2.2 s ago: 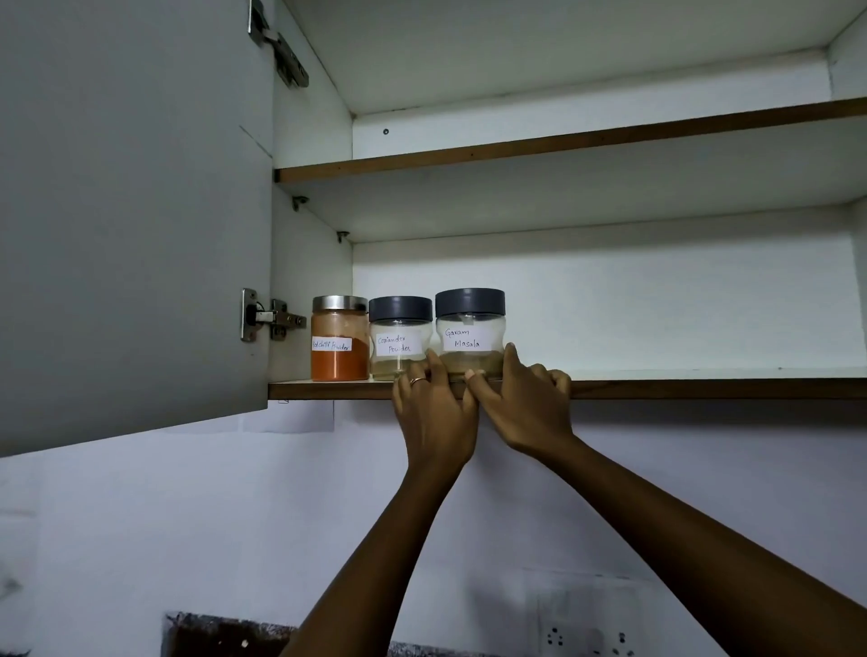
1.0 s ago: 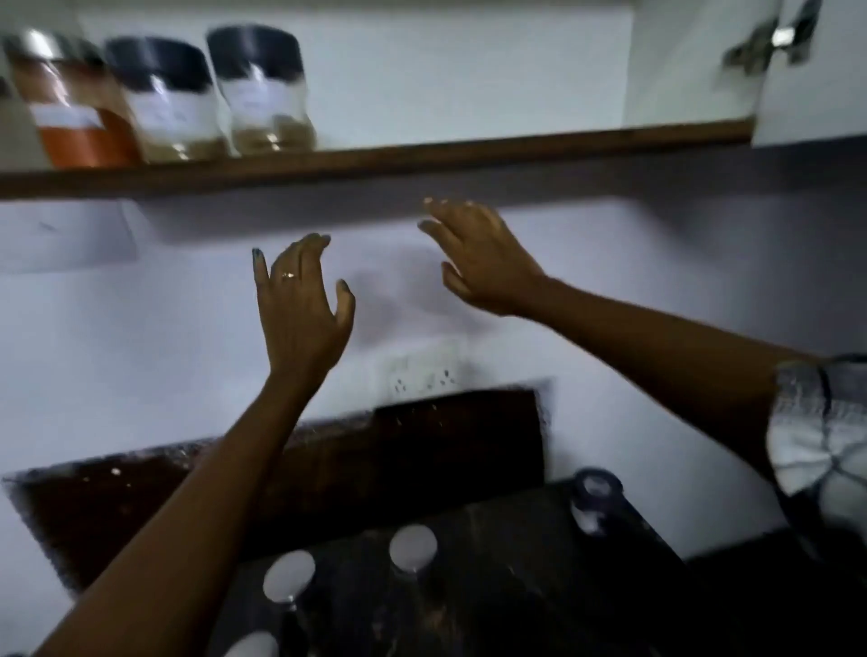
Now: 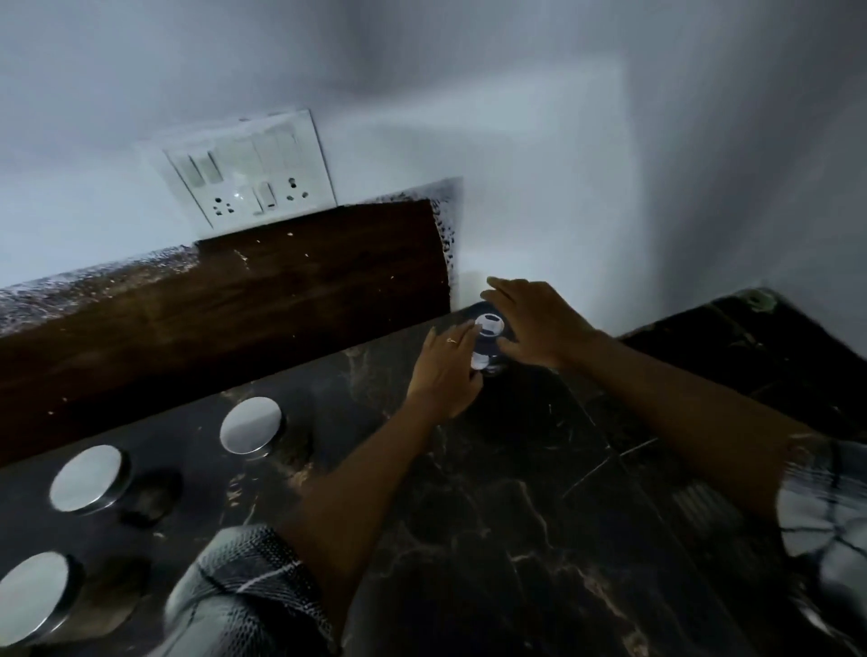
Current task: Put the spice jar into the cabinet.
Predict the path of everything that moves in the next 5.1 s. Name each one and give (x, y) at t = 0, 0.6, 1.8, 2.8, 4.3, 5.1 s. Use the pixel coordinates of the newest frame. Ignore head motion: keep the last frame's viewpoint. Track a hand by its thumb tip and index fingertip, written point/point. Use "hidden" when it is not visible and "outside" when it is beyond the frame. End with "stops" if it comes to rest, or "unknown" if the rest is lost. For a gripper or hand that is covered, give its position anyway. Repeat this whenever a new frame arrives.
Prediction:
black pepper jar with dark lid: (488, 343) (477, 341) (242, 287) outside hidden hidden
left hand: (481, 366)/(477, 318) (483, 393)/(481, 342) (300, 343)/(243, 280) (28, 181)/outside unknown
right hand: (493, 338)/(486, 289) (477, 368)/(464, 311) (151, 310)/(171, 213) unknown

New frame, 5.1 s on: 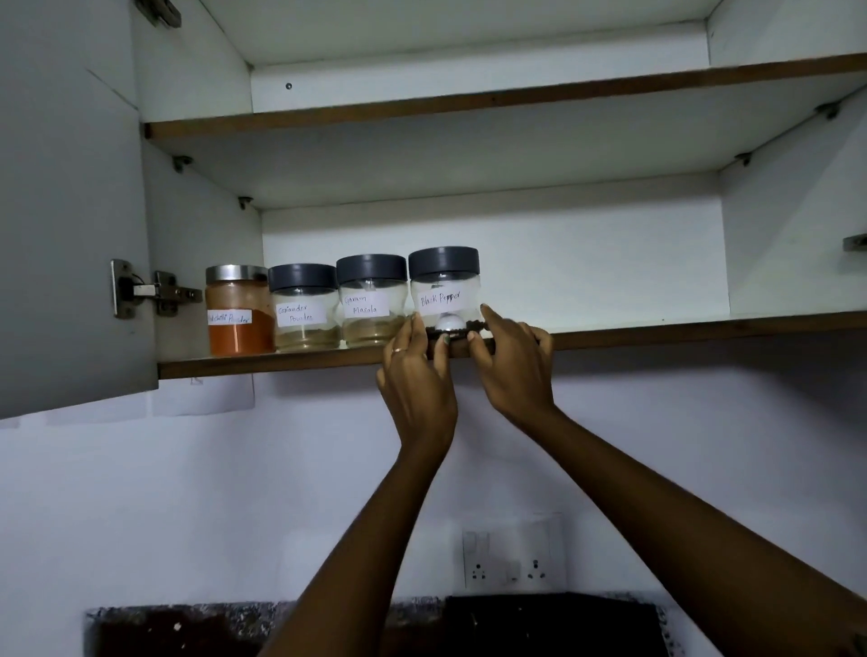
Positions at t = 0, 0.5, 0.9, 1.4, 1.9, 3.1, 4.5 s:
left hand: (438, 338)/(414, 313) (447, 438)/(431, 400) outside/(451, 627) outside outside outside outside
right hand: (474, 329)/(483, 301) (514, 349)/(509, 325) (523, 560)/(502, 532) outside outside outside (486, 589)/(516, 583)

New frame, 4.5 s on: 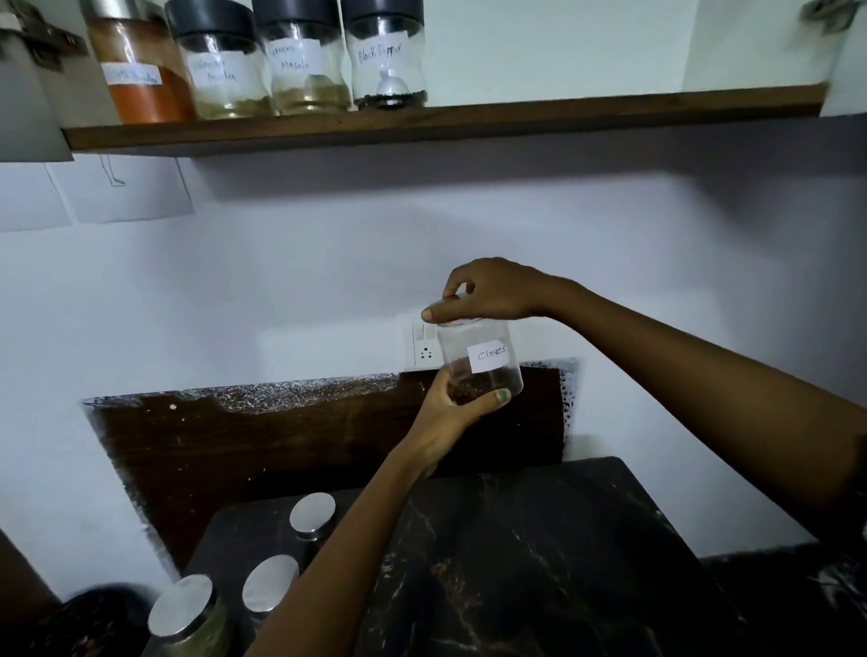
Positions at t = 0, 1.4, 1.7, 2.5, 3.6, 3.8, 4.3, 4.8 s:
cloves jar with steel lid: (478, 355) (486, 32) (482, 34) (461, 41) hidden hidden hidden hidden
left hand: (504, 394)/(477, 360) (468, 54)/(436, 34) (460, 69)/(433, 37) (462, 111)/(436, 68) (317, 410)/(310, 382) (282, 483)/(276, 452) (254, 589)/(244, 554) (265, 584)/(269, 571)
right hand: (423, 307)/(448, 311) (506, 34)/(517, 27) (489, 61)/(518, 40) (471, 98)/(494, 73) (410, 398)/(402, 365) (356, 464)/(346, 429) (270, 590)/(272, 534) (258, 616)/(273, 551)

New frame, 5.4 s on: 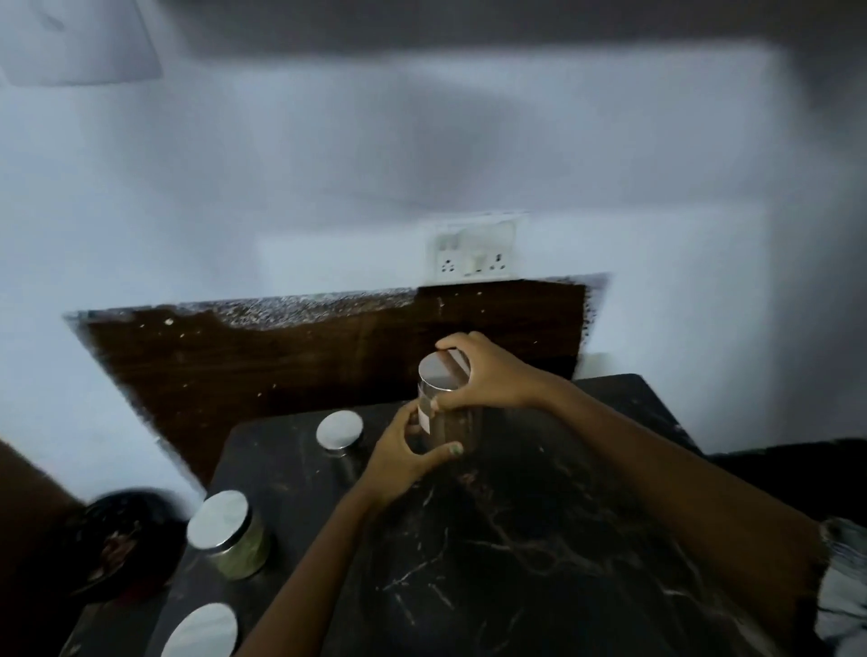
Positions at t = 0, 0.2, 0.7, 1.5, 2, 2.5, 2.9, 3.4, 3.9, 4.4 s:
cinnamon jar with steel lid: (446, 401) (493, 369) (555, 326) (591, 260) outside outside outside outside outside outside
left hand: (461, 447)/(433, 401) (516, 419)/(484, 376) (578, 386)/(521, 327) (614, 327)/(542, 249) outside outside outside outside (574, 181)/(594, 147) (316, 465)/(318, 437)
right hand: (428, 405)/(433, 344) (467, 359)/(474, 301) (529, 311)/(543, 223) (599, 214)/(592, 200) outside outside outside outside (644, 136)/(645, 102) (363, 450)/(354, 432)

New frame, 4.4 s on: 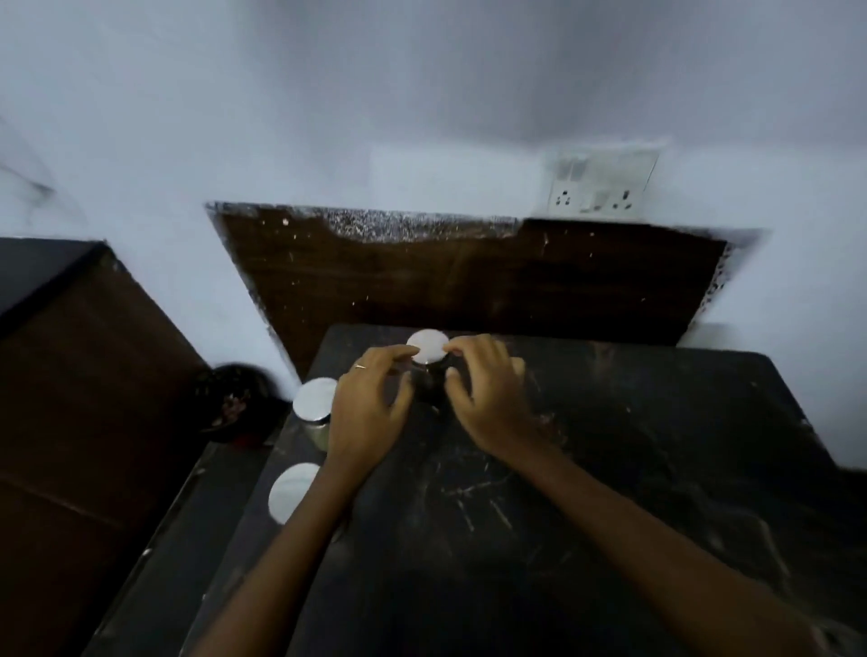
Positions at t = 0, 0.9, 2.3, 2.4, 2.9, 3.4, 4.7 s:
cinnamon jar with steel lid: (299, 499) (301, 508) (764, 259) (793, 248) outside outside outside
left hand: (406, 373)/(412, 348) (289, 480)/(309, 481) (730, 335)/(658, 259) (754, 332)/(679, 251) outside/(772, 182) outside outside
right hand: (452, 368)/(446, 350) (292, 541)/(313, 457) (733, 203)/(782, 130) (779, 187)/(809, 115) outside outside outside

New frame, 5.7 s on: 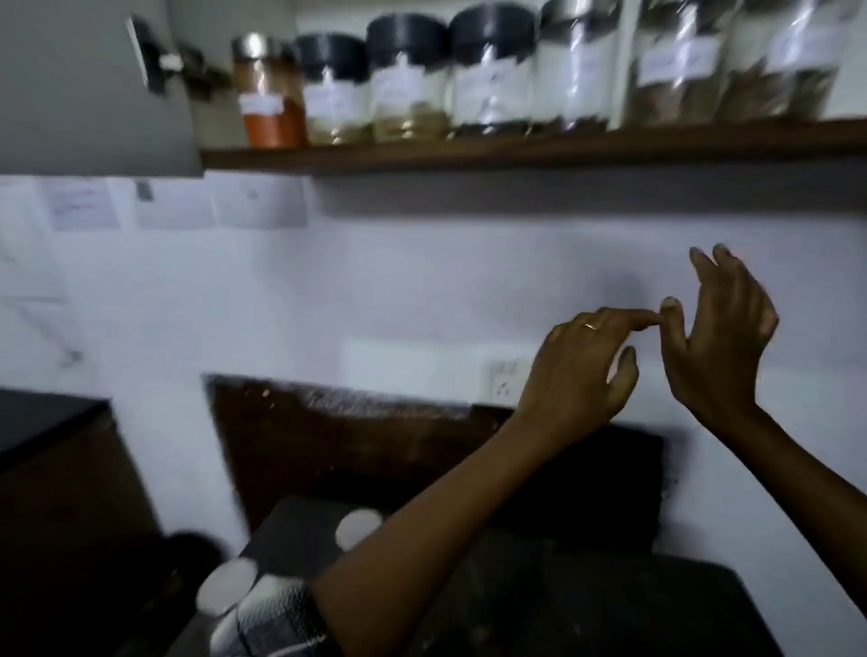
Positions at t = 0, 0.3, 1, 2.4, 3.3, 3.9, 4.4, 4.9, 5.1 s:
green fennel jar with steel lid: (228, 591) (228, 591) (199, 616) (479, 622) (552, 528) (548, 488) (541, 474) (714, 256) outside
left hand: (627, 350)/(649, 315) (399, 459)/(412, 430) (180, 583)/(189, 566) outside/(475, 599) (515, 544)/(557, 544) (495, 497)/(568, 513) (545, 592)/(534, 474) (744, 362)/(690, 271) outside
right hand: (670, 298)/(696, 252) (443, 427)/(447, 384) (174, 635)/(234, 558) (446, 589)/(494, 558) (530, 489)/(526, 440) (510, 422)/(533, 396) (494, 403)/(541, 367) (775, 276)/(778, 222) outside

